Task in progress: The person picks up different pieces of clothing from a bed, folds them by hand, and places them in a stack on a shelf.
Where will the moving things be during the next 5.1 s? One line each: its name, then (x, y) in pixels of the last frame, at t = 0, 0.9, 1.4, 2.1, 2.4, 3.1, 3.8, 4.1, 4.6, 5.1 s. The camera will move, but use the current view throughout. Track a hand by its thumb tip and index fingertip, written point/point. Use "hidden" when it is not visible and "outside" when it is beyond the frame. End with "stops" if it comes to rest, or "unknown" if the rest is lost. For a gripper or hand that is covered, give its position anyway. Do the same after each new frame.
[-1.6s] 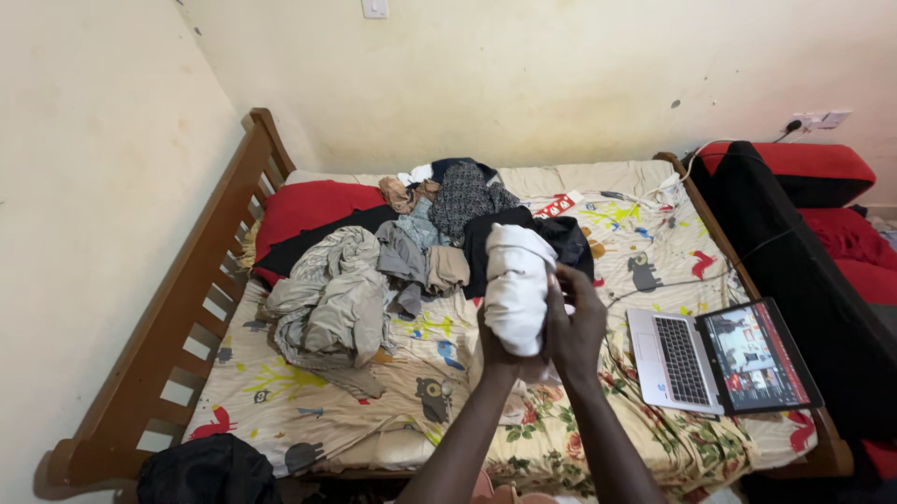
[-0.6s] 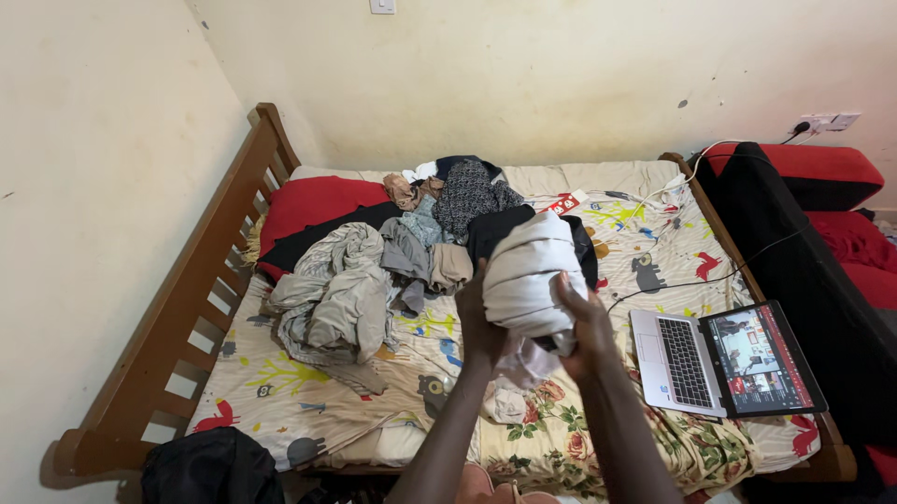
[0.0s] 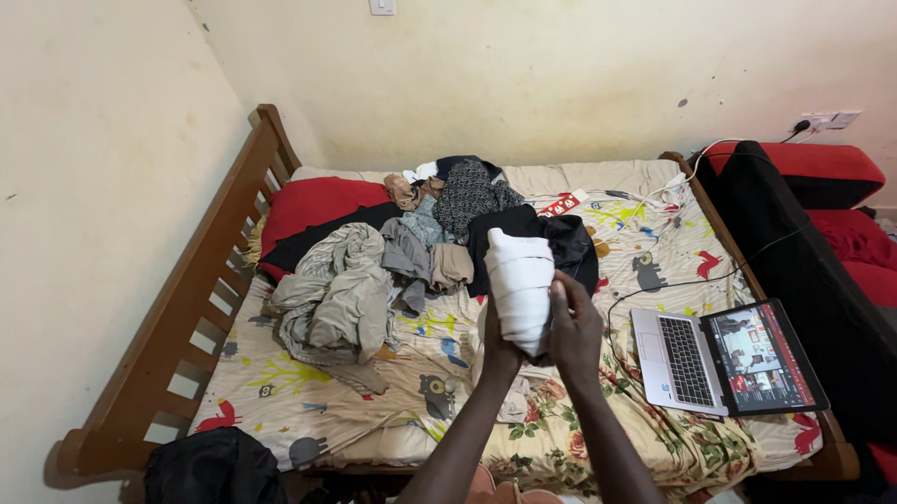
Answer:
white garment: (521, 290) (525, 293) (523, 288) (532, 305) (528, 304) (390, 306) outside hidden hidden hidden
left hand: (519, 296)/(496, 274) (488, 300)/(499, 275) (490, 299)/(499, 266) (523, 303)/(517, 286) (525, 311)/(518, 290) (379, 326)/(364, 309) outside unknown
right hand: (555, 288)/(558, 274) (553, 280)/(526, 278) (530, 300)/(549, 272) (558, 302)/(551, 294) (542, 278)/(546, 270) (373, 267)/(382, 280) outside unknown

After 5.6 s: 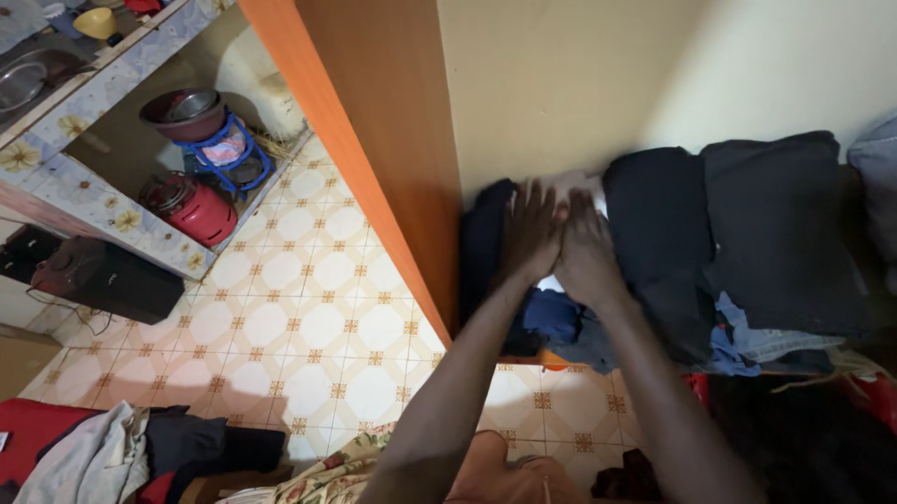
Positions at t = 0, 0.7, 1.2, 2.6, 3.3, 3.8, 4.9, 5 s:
white garment: (563, 210) (635, 280) (635, 280) hidden hidden hidden hidden hidden
left hand: (570, 211)/(558, 179) (842, 297)/(821, 234) outside outside outside unknown
right hand: (562, 245)/(569, 196) (804, 315)/(851, 272) outside outside outside unknown

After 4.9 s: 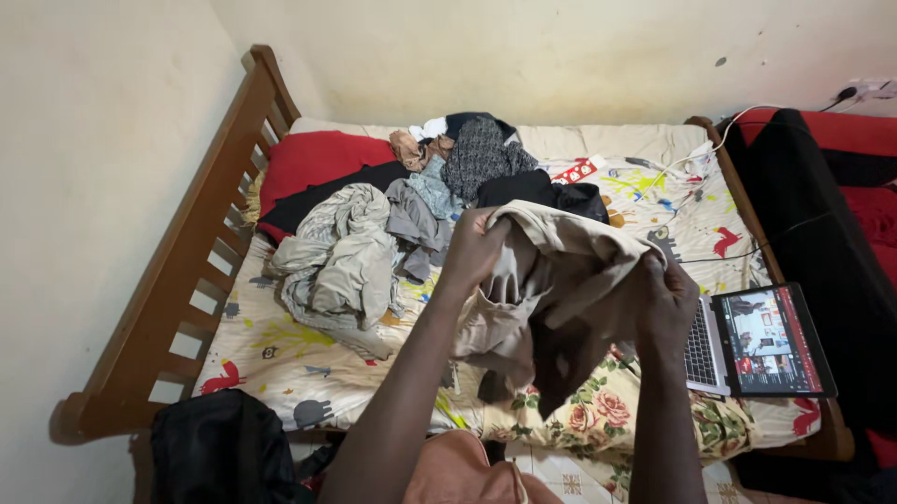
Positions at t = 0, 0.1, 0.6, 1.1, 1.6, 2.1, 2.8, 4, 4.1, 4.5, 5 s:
beige and charcoal printed T-shirt: (558, 291) (561, 293) (592, 300) (562, 239) (545, 244) (556, 330) (555, 275) (499, 286) (496, 276) (500, 248) (510, 259)
left hand: (508, 222)/(520, 219) (516, 221)/(528, 214) (593, 322)/(597, 295) (551, 163)/(551, 161) (511, 163)/(508, 160) (560, 283)/(570, 249) (531, 223)/(531, 202) (514, 152)/(512, 172) (488, 136)/(487, 163) (395, 121)/(399, 152) (379, 125)/(376, 167)
right hand: (650, 262)/(633, 260) (653, 259)/(637, 265) (650, 233)/(624, 229) (568, 333)/(583, 300) (625, 269)/(603, 264) (585, 266)/(579, 243) (617, 258)/(608, 255) (539, 327)/(534, 317) (544, 330)/(539, 318) (636, 282)/(639, 281) (683, 273)/(686, 274)

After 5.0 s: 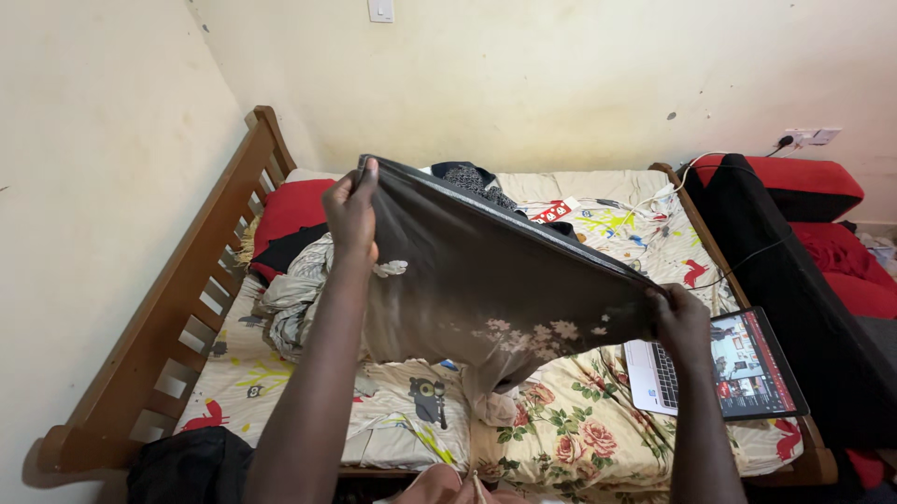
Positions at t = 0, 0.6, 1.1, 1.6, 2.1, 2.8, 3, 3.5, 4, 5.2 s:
beige and charcoal printed T-shirt: (491, 280) (503, 285) (495, 297) (519, 312) (514, 320) (490, 306) (489, 293) (489, 281) (499, 290) (518, 289)
left hand: (372, 162)/(369, 197) (346, 172)/(354, 186) (342, 177)/(352, 188) (460, 224)/(474, 242) (549, 296)/(534, 251) (493, 224)/(502, 222) (483, 212)/(493, 212) (445, 207)/(455, 199) (446, 209)/(440, 208) (512, 228)/(515, 232)
right hand: (651, 295)/(655, 296) (701, 262)/(696, 247) (673, 282)/(673, 283) (590, 247)/(594, 237) (563, 264)/(561, 245) (517, 305)/(542, 269) (507, 318)/(526, 279) (573, 293)/(563, 282) (604, 243)/(606, 243) (558, 224)/(571, 229)

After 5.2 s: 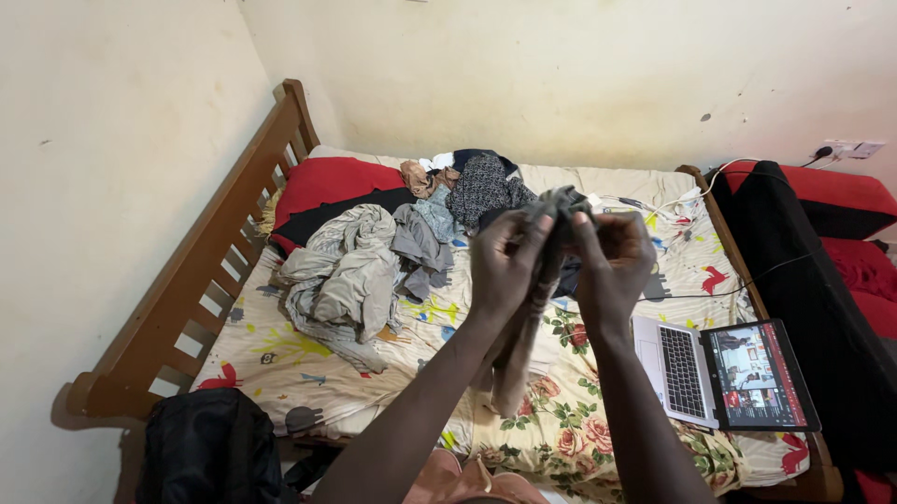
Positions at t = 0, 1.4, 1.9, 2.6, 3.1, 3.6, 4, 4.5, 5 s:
beige and charcoal printed T-shirt: (540, 280) (546, 268) (517, 287) (506, 286) (530, 286) (517, 290) (524, 294) (523, 285) (506, 281)
left hand: (539, 217)/(541, 222) (512, 267)/(543, 263) (531, 294)/(535, 271) (476, 278)/(519, 269) (478, 283)/(505, 266) (475, 280)/(519, 272) (487, 284)/(506, 260) (475, 283)/(521, 277) (497, 277)/(514, 240)
right hand: (587, 217)/(600, 223) (554, 246)/(553, 232) (547, 262)/(545, 268) (490, 303)/(526, 274) (550, 273)/(555, 262) (542, 284)/(556, 281) (523, 292)/(556, 274) (557, 282)/(532, 279) (529, 285)/(546, 270)

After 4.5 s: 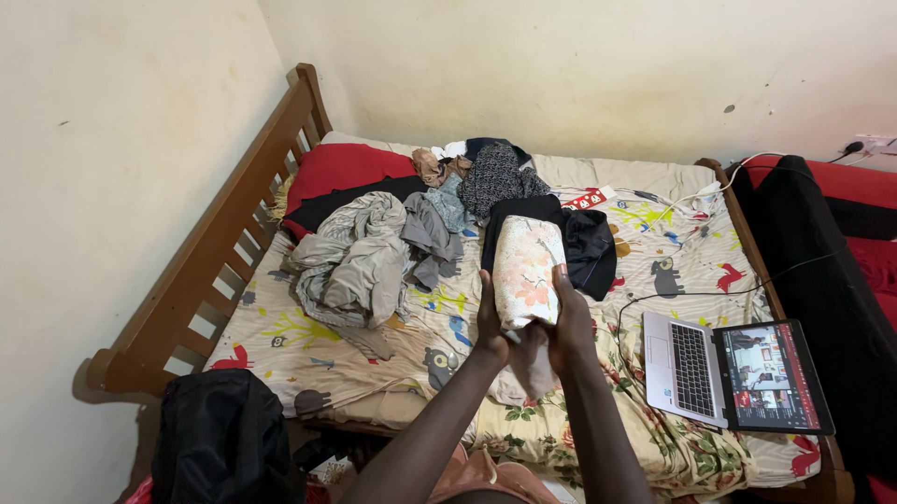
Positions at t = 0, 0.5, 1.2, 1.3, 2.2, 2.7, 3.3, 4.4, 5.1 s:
beige and charcoal printed T-shirt: (528, 277) (511, 274) (521, 282) (518, 281) (512, 276) (415, 270) (239, 365) hidden hidden
left hand: (480, 274)/(527, 269) (501, 269)/(520, 232) (473, 265)/(525, 265) (472, 266)/(520, 262) (490, 267)/(502, 261) (411, 279)/(407, 270) (247, 372)/(233, 360) unknown
right hand: (563, 274)/(538, 272) (534, 278)/(552, 263) (568, 279)/(542, 274) (552, 270)/(545, 291) (544, 269)/(537, 270) (423, 258)/(431, 245) (205, 302)/(198, 322) unknown

